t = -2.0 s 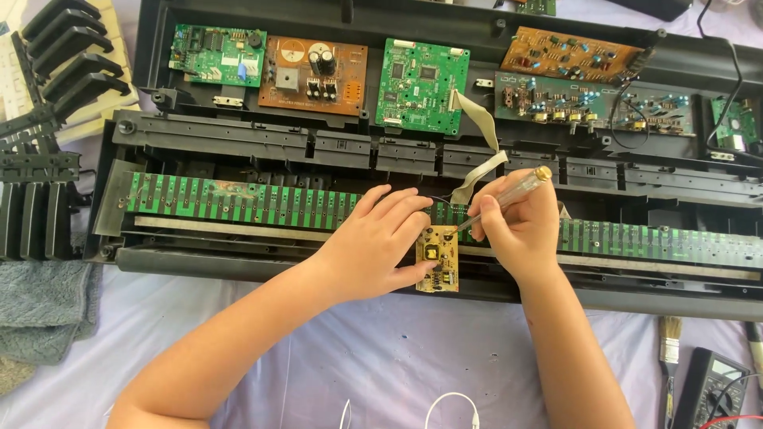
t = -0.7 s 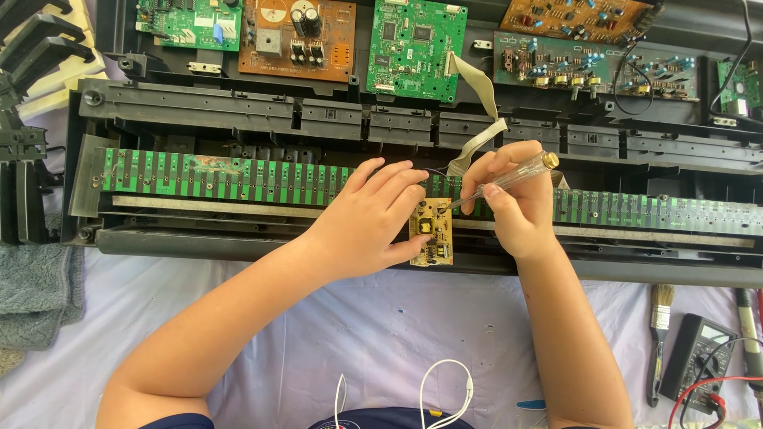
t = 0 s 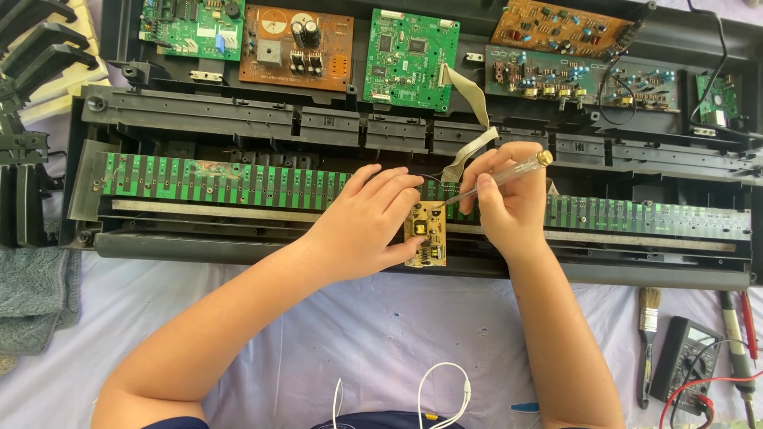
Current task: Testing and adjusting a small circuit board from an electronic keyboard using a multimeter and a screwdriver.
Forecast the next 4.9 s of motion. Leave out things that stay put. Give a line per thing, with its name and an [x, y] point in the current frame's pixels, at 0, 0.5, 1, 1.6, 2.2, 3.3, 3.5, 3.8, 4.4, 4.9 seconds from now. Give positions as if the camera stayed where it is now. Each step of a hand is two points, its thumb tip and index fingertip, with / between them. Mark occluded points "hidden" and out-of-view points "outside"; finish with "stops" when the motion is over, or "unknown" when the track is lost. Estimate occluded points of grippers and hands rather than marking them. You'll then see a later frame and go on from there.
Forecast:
right hand: [483, 173]/[496, 164] [484, 169]/[499, 160] [468, 177]/[481, 168] [470, 178]/[484, 171] [475, 171]/[488, 165] [477, 170]/[490, 166] [473, 172]/[484, 167] [473, 173]/[483, 165] [480, 165]/[494, 161] [472, 171]/[486, 167]

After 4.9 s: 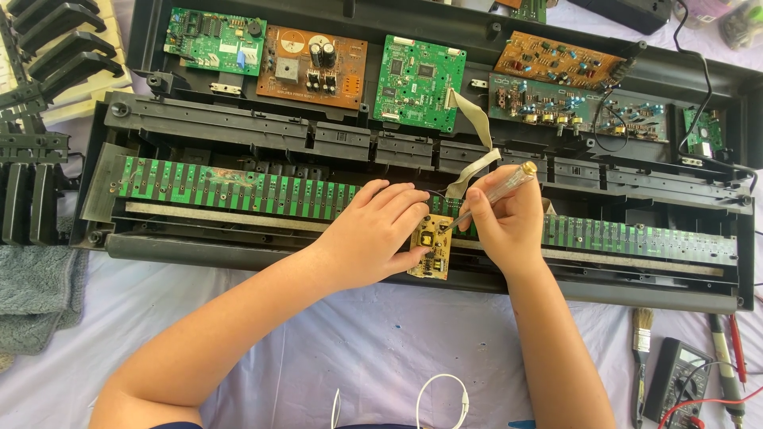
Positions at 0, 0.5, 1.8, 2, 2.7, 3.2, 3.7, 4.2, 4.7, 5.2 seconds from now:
right hand: [477, 188]/[491, 185] [470, 195]/[485, 187] [484, 181]/[501, 200] [474, 187]/[494, 202] [491, 179]/[506, 191] [478, 188]/[497, 191] [476, 192]/[491, 188] [481, 186]/[496, 185] [478, 187]/[493, 186] [494, 178]/[505, 182]

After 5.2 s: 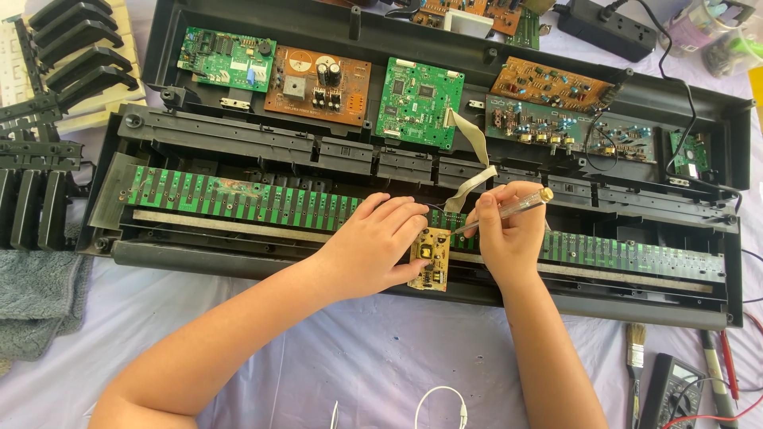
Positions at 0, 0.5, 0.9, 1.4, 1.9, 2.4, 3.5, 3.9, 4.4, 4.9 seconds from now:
clear-handled tester screwdriver: [502, 213] [503, 215] [497, 213] [503, 215] [496, 213] [503, 214] [477, 232] [494, 274] [486, 306] [476, 304]
left hand: [423, 263]/[422, 226] [423, 263]/[422, 227] [424, 263]/[423, 226] [424, 263]/[423, 226] [424, 263]/[423, 227] [424, 264]/[423, 227] [421, 262]/[420, 228] [427, 258]/[421, 225] [416, 242]/[428, 230] [419, 245]/[428, 235]
right hand: [491, 194]/[501, 198] [491, 196]/[502, 200] [482, 197]/[495, 201] [493, 194]/[504, 202] [481, 199]/[495, 205] [491, 195]/[503, 202] [457, 222]/[465, 215] [479, 271]/[472, 256] [473, 309]/[475, 291] [460, 303]/[465, 288]

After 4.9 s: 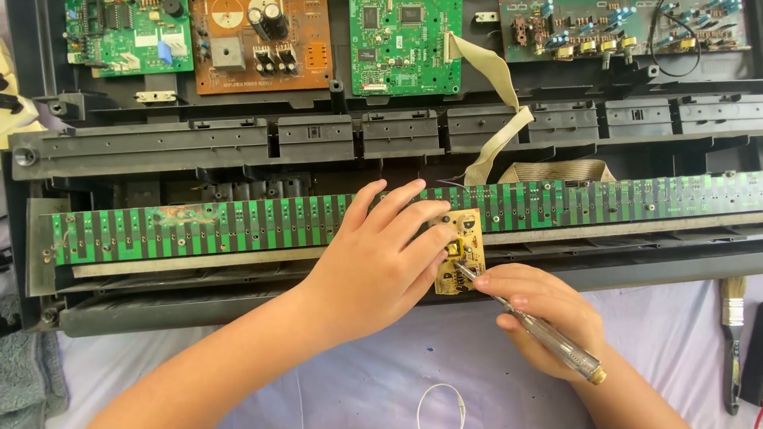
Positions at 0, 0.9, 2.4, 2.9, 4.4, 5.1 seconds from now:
small yellow circuit board: [458, 251] [452, 265] [465, 268] [452, 284] [466, 274] [463, 254]
clear-handled tester screwdriver: [532, 322] [539, 322] [533, 344] [523, 355] [530, 365] [547, 351]
left hand: [437, 251]/[448, 234] [437, 265]/[442, 249] [446, 264]/[454, 254] [447, 262]/[443, 252] [438, 313]/[446, 254] [417, 265]/[454, 224]
right hand: [508, 318]/[514, 304] [516, 318]/[562, 303] [508, 331]/[505, 335] [497, 341]/[492, 347] [505, 352]/[501, 358] [525, 336]/[519, 341]

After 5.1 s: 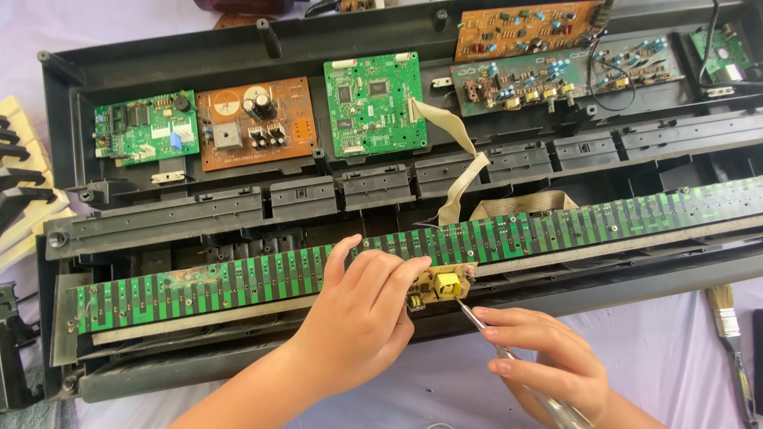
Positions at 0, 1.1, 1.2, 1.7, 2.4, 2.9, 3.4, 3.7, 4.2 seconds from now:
small yellow circuit board: [436, 288] [453, 288] [453, 288] [444, 284] [437, 282] [441, 281] stops
clear-handled tester screwdriver: [522, 373] [558, 336] [556, 336] [551, 350] [490, 361] [541, 328] [544, 324] [562, 305] [550, 314]
left hand: [398, 302]/[424, 262] [404, 292]/[434, 270] [411, 290]/[436, 272] [415, 306]/[428, 267] [420, 311]/[419, 262] [419, 310]/[423, 260] [419, 308]/[427, 260] [417, 309]/[431, 266] [419, 307]/[429, 260]
right hand: [502, 360]/[495, 365] [536, 335]/[539, 330] [534, 334]/[538, 329] [534, 355]/[531, 347] [480, 360]/[478, 359] [525, 331]/[530, 338] [533, 329]/[529, 343] [555, 317]/[563, 312] [548, 312]/[543, 306]

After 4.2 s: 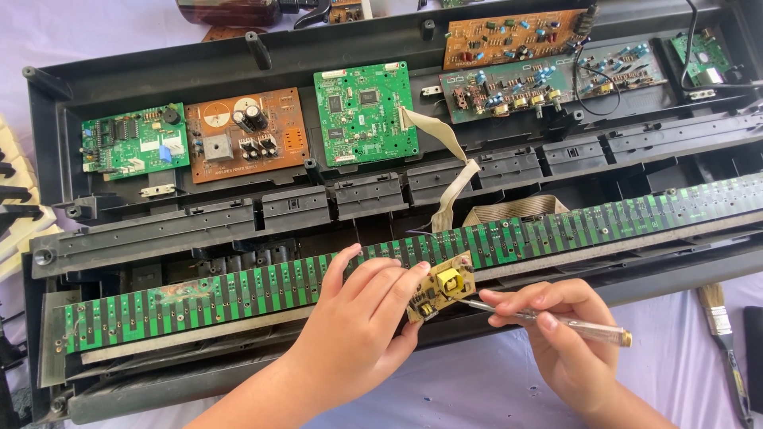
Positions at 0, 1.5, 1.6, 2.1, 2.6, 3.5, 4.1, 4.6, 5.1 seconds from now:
clear-handled tester screwdriver: [545, 319] [550, 325] [553, 327] [551, 324] [532, 332] [522, 325] [521, 326] [546, 334] [547, 314]
right hand: [544, 318]/[538, 312] [546, 312]/[541, 307] [550, 313]/[545, 308] [549, 314]/[544, 307] [526, 334]/[520, 328] [514, 334]/[505, 326] [508, 332]/[495, 336] [530, 330]/[525, 325] [534, 320]/[534, 310]

